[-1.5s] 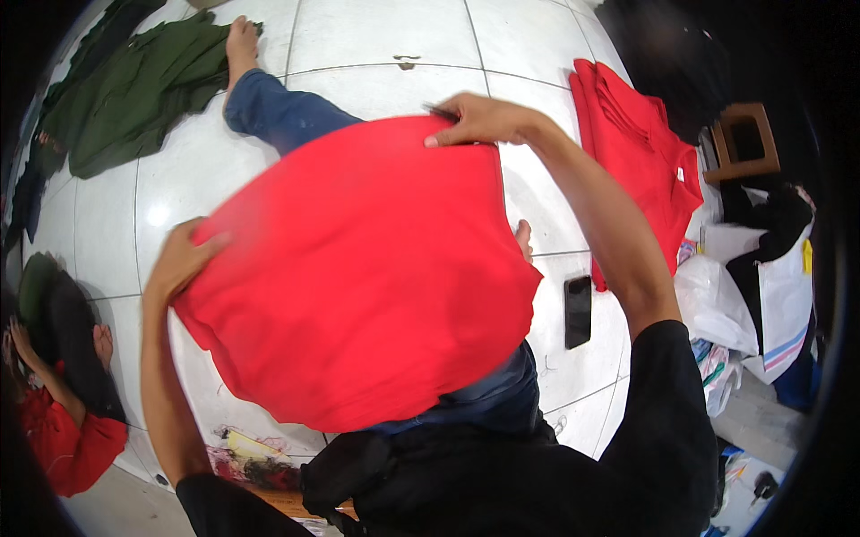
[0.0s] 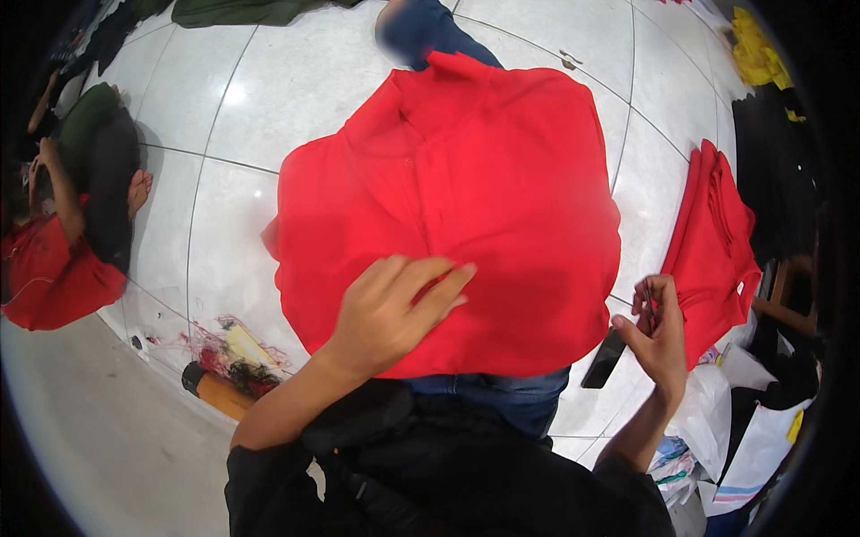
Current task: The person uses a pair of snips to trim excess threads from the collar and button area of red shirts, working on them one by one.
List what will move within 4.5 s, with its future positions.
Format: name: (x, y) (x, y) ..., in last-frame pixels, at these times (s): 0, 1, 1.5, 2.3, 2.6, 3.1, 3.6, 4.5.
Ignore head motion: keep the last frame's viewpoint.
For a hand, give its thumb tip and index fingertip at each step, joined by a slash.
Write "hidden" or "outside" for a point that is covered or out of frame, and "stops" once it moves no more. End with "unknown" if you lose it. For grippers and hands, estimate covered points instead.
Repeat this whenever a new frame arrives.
red polo shirt: (450, 226) (443, 227) stops
thread snips: (650, 309) (480, 285) (475, 283) (506, 277) (508, 276) (507, 280) (455, 280) (507, 280)
left hand: (455, 299)/(461, 266) (421, 285)/(431, 288) (422, 291)/(428, 294) (432, 263)/(424, 263) (417, 277)/(418, 277) (428, 268)/(423, 263) (419, 292)/(419, 290) (436, 281)/(415, 275)
right hand: (612, 322)/(637, 290) (473, 287)/(489, 283) (471, 288)/(482, 276) (486, 280)/(505, 259) (489, 279)/(508, 255) (487, 283)/(506, 259) (456, 286)/(463, 273) (494, 282)/(507, 262)

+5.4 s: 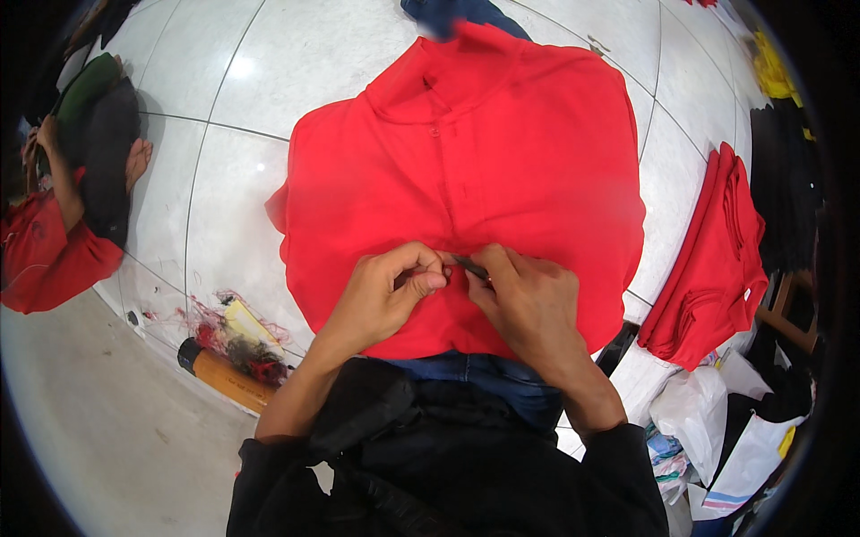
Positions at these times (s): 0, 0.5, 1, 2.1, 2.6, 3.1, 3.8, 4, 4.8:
red polo shirt: (462, 207) (462, 209) (461, 207) (448, 213) (450, 214) (453, 212) (462, 206) (455, 202) (440, 203)
thread snips: (474, 268) (530, 271) (470, 248) (504, 244) (520, 214) (565, 233) (579, 236) (571, 234) (461, 166)
left hand: (439, 274)/(432, 274) (449, 241)/(445, 238) (435, 254)/(434, 251) (423, 219)/(429, 220) (436, 253)/(427, 249) (413, 264)/(411, 264) (323, 174)/(316, 145) (416, 120)/(436, 103) (388, 125)/(387, 130)
right hand: (475, 278)/(484, 263) (512, 277)/(532, 252) (477, 258)/(492, 260) (487, 244)/(502, 221) (499, 211)/(519, 191) (537, 227)/(565, 207) (548, 229)/(575, 209) (543, 226)/(567, 206) (449, 168)/(463, 151)

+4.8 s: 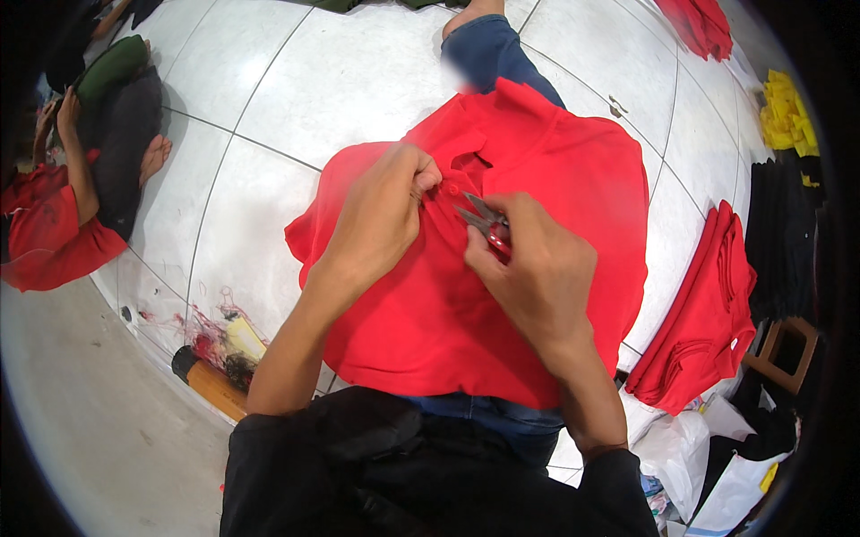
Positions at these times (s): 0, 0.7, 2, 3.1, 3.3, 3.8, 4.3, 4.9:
red polo shirt: (464, 255) (453, 259) (488, 254) (490, 255) (490, 256) (485, 257) (493, 256) (507, 251)
thread snips: (490, 226) (463, 201) (574, 214) (546, 213) (546, 209) (559, 210) (531, 219) (537, 214)
left hand: (423, 174)/(421, 179) (429, 180)/(424, 194) (478, 158)/(491, 146) (460, 167)/(464, 177) (452, 165)/(455, 167) (477, 211)/(465, 208) (461, 167)/(468, 187) (367, 191)/(385, 200)
right hand: (478, 226)/(495, 212) (464, 207)/(480, 208) (551, 202)/(577, 182) (530, 206)/(552, 188) (529, 201)/(549, 186) (537, 202)/(557, 185) (512, 214)/(533, 196) (517, 206)/(536, 195)

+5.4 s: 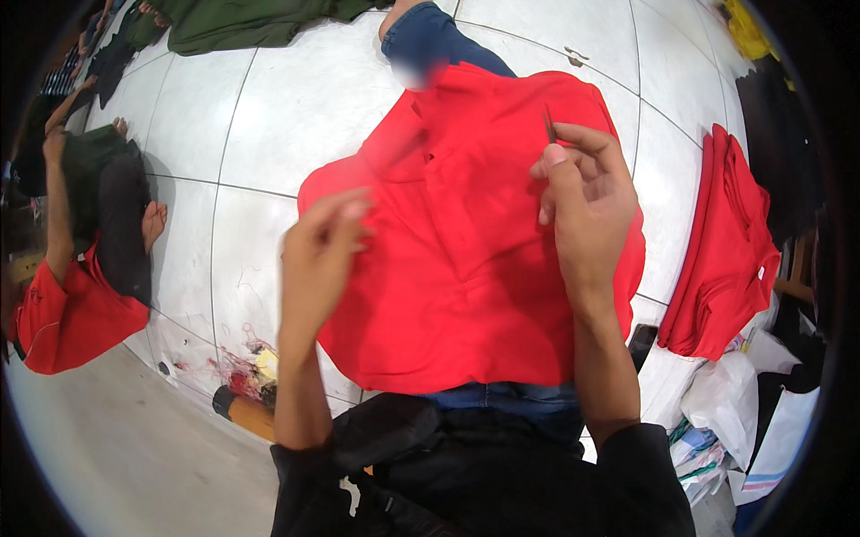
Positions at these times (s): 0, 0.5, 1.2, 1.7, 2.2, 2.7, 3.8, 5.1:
red polo shirt: (470, 239) (467, 240) (462, 238) (476, 236) (463, 241) (450, 243) (455, 242) (447, 244)
thread snips: (552, 137) (496, 192) (489, 190) (537, 169) (480, 193) (469, 182) (519, 176) (523, 193)
left hand: (340, 201)/(351, 194) (423, 155)/(435, 178) (424, 153)/(436, 178) (424, 161)/(416, 154) (425, 161)/(422, 152) (427, 157)/(424, 154) (348, 133)/(353, 121) (379, 139)/(368, 149)
right hand: (542, 150)/(549, 132) (476, 189)/(493, 160) (471, 187)/(488, 166) (508, 164)/(533, 136) (473, 191)/(492, 178) (459, 183)/(476, 172) (490, 169)/(510, 140) (462, 182)/(487, 152)

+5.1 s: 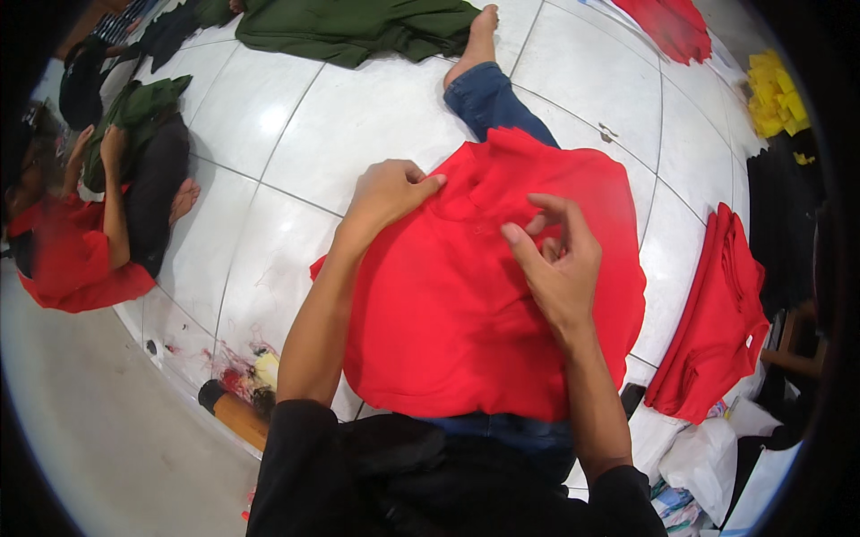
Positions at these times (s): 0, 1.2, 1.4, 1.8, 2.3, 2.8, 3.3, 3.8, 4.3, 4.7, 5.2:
red polo shirt: (484, 282) (505, 289) (499, 284) (486, 282) (485, 281) (482, 297) (478, 285) (481, 304) (478, 293) (482, 285) (486, 279)
thread snips: (558, 247) (486, 203) (499, 193) (500, 199) (502, 205) (449, 229) (469, 143) (375, 185) (499, 260) (454, 341) (440, 314)
left hand: (435, 179)/(421, 185) (384, 183)/(381, 188) (303, 210)/(310, 209) (411, 192)/(425, 169) (399, 216)/(406, 223) (393, 242)/(400, 245) (312, 263)/(304, 245) (476, 255)/(482, 236) (366, 273)/(379, 258) (398, 307)/(394, 283) (377, 300)/(378, 296)
right hand: (510, 229)/(533, 209) (451, 196)/(450, 197) (459, 187)/(468, 162) (457, 202)/(457, 172) (482, 215)/(508, 185) (439, 230)/(465, 219) (450, 169)/(464, 152) (390, 185)/(399, 178) (475, 271)/(478, 251) (452, 356)/(457, 326) (431, 320)/(446, 295)

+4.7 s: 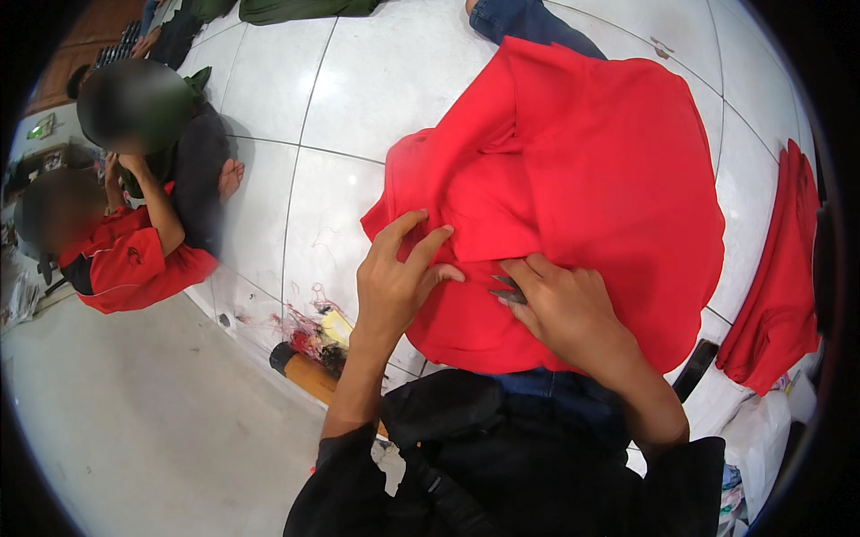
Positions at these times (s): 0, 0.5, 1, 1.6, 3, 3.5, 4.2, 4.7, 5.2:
red polo shirt: (537, 226) (540, 219) (543, 217) (540, 221) (538, 222) (538, 230) (569, 219) stops
thread snips: (512, 290) (492, 262) (485, 268) (616, 231) (569, 104) (677, 158) (618, 124) (612, 70) (605, 75)
left hand: (450, 255)/(441, 229) (426, 249)/(424, 246) (354, 245)/(362, 236) (481, 218)/(464, 220) (305, 262)/(286, 262) (486, 155)/(492, 131) (648, 196)/(660, 171) (515, 114)/(534, 89) (508, 94)/(513, 102)
right hand: (510, 307)/(514, 273) (483, 269)/(498, 240) (489, 279)/(499, 257) (593, 230)/(608, 196) (531, 134)/(562, 110) (638, 143)/(642, 130) (629, 125)/(610, 119) (602, 76)/(591, 76) (596, 84)/(589, 75)

